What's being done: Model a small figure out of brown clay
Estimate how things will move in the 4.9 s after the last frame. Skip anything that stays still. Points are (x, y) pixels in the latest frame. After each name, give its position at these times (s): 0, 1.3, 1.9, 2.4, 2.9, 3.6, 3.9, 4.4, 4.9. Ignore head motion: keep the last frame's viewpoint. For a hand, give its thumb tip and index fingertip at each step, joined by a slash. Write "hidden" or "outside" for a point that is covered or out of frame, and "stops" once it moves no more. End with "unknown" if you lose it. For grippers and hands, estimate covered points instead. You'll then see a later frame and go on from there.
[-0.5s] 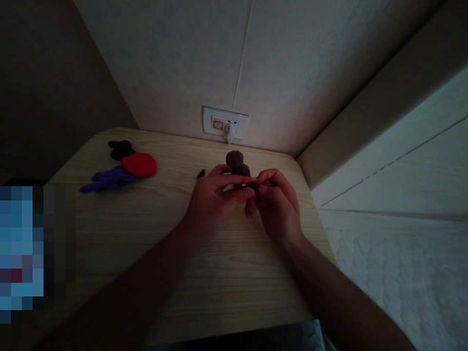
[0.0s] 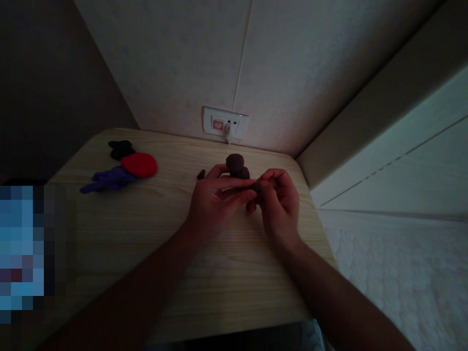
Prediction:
small brown clay lump: (255, 186) (255, 185) (248, 184) (247, 184) (246, 187) (246, 187) stops
left hand: (260, 194)/(255, 181) (257, 189)/(256, 180) (250, 181)/(254, 177) stops
right hand: (261, 178)/(263, 181) (261, 177)/(255, 176) (251, 189)/(253, 185) (247, 191)/(247, 186) (246, 193)/(244, 188) (245, 196)/(246, 190) (248, 196)/(245, 187) (249, 196)/(243, 187) (251, 195)/(249, 180)

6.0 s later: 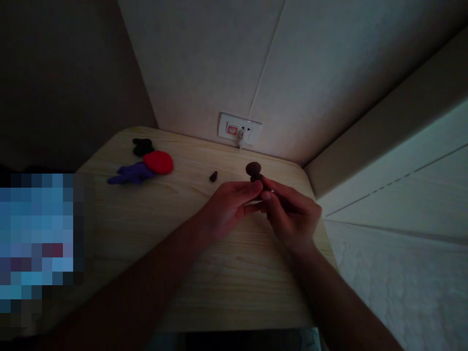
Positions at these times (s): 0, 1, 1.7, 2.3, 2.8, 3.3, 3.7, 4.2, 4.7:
brown clay figure: (256, 176) (270, 168) (260, 178) (264, 179) (264, 179) (260, 174) stops
left hand: (265, 183)/(269, 193) (277, 177)/(277, 182) (260, 188)/(260, 192) (263, 188)/(270, 188) (259, 189)/(263, 197) (258, 190)/(265, 190) (259, 190)/(263, 197) (261, 192)/(267, 192) (260, 192)/(268, 196)
right hand: (261, 195)/(261, 180) (267, 188)/(267, 176) (261, 200)/(253, 191) (262, 200)/(265, 189) (261, 203)/(254, 191) (257, 199)/(247, 183) (258, 200)/(250, 188) (261, 201)/(253, 185) (259, 198)/(253, 177)

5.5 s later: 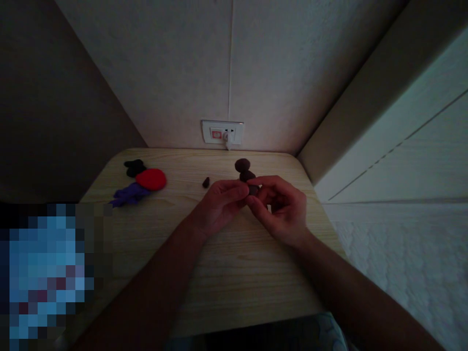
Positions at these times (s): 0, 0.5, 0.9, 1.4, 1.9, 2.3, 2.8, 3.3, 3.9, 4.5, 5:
brown clay figure: (246, 175) (231, 162) (229, 165) (225, 166) (229, 167) (231, 166) stops
small brown clay lump: (253, 190) (256, 184) (252, 180) (245, 181) stops
left hand: (250, 187)/(252, 192) (246, 179)/(237, 175) (242, 179)/(226, 164) (238, 174)/(230, 166) (244, 178)/(234, 168) (240, 170)/(235, 169) (247, 172)/(240, 171) (247, 173)/(240, 172) (249, 175)/(240, 174) (242, 169)/(236, 171) (245, 171)/(238, 173)
right hand: (242, 203)/(248, 186) (264, 179)/(264, 180) (254, 185)/(253, 181) (242, 185)/(248, 182) (242, 185)/(246, 182) (244, 181)/(248, 180) (248, 179)/(248, 183) (249, 179)/(249, 184) (249, 179)/(248, 185) (247, 180)/(252, 180) (247, 180)/(252, 180)

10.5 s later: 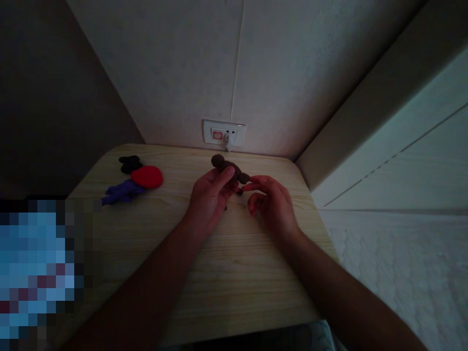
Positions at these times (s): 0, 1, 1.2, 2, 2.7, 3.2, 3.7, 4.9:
brown clay figure: (228, 168) (238, 176) (245, 172) (232, 169) (229, 167) (205, 157) (189, 156) (215, 164)
plump brown clay piece: (225, 208) (225, 208) (225, 208) (225, 208) (225, 208) (225, 208) (266, 171) (224, 210)
left hand: (238, 167)/(234, 172) (253, 179)/(245, 179) (249, 174)/(245, 178) (237, 166)/(235, 172) (231, 161)/(229, 168) (204, 151)/(203, 156) (181, 154)/(190, 146) (207, 161)/(219, 160)
right hand: (260, 177)/(252, 181) (241, 194)/(243, 180) (248, 187)/(249, 176) (238, 193)/(243, 185) (253, 180)/(247, 184) (220, 218)/(216, 202) (263, 170)/(263, 169) (239, 192)/(235, 190)

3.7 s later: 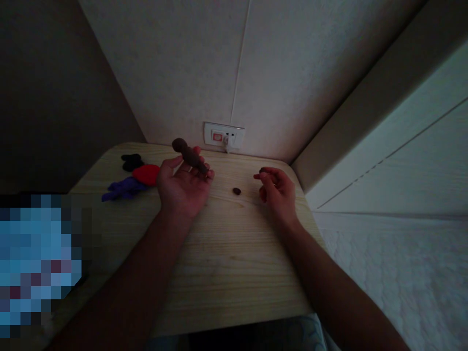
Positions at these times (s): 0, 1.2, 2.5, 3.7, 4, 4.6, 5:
brown clay figure: (190, 156) (214, 164) (221, 166) (198, 167) (189, 165) (192, 166) (193, 166)
brown clay cone: hidden hidden hidden (211, 190) (211, 190) (219, 192) (222, 190)
plump brown clay piece: (263, 172) (222, 207) stops
small oval brown clay piece: (237, 191) (239, 189) (246, 181) hidden hidden (235, 196) (235, 196)
left hand: (182, 154)/(191, 146) (208, 161)/(218, 161) (217, 165)/(222, 161) (193, 164)/(199, 164) (183, 163)/(191, 160) (185, 162)/(193, 161) (187, 162)/(195, 161)
right hand: (260, 171)/(260, 171) (236, 192)/(233, 189) (244, 186)/(244, 175) (219, 214)/(214, 196) (214, 200)/(210, 182) (217, 196)/(216, 197) (223, 193)/(218, 188)

